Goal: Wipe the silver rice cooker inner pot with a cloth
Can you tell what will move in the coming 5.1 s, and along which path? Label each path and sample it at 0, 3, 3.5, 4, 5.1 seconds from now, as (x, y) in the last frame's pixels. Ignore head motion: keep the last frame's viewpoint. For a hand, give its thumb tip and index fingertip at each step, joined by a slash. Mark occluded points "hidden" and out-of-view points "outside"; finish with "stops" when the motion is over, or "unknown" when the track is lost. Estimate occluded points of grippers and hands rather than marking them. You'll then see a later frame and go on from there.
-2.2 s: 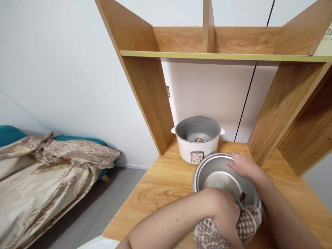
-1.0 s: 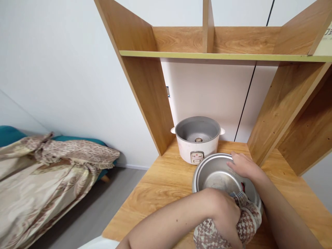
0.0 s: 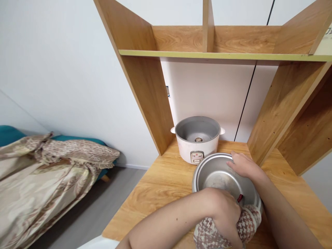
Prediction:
left hand: outside/(229, 223) outside/(228, 224) outside/(229, 223) outside/(229, 223) outside/(222, 230)

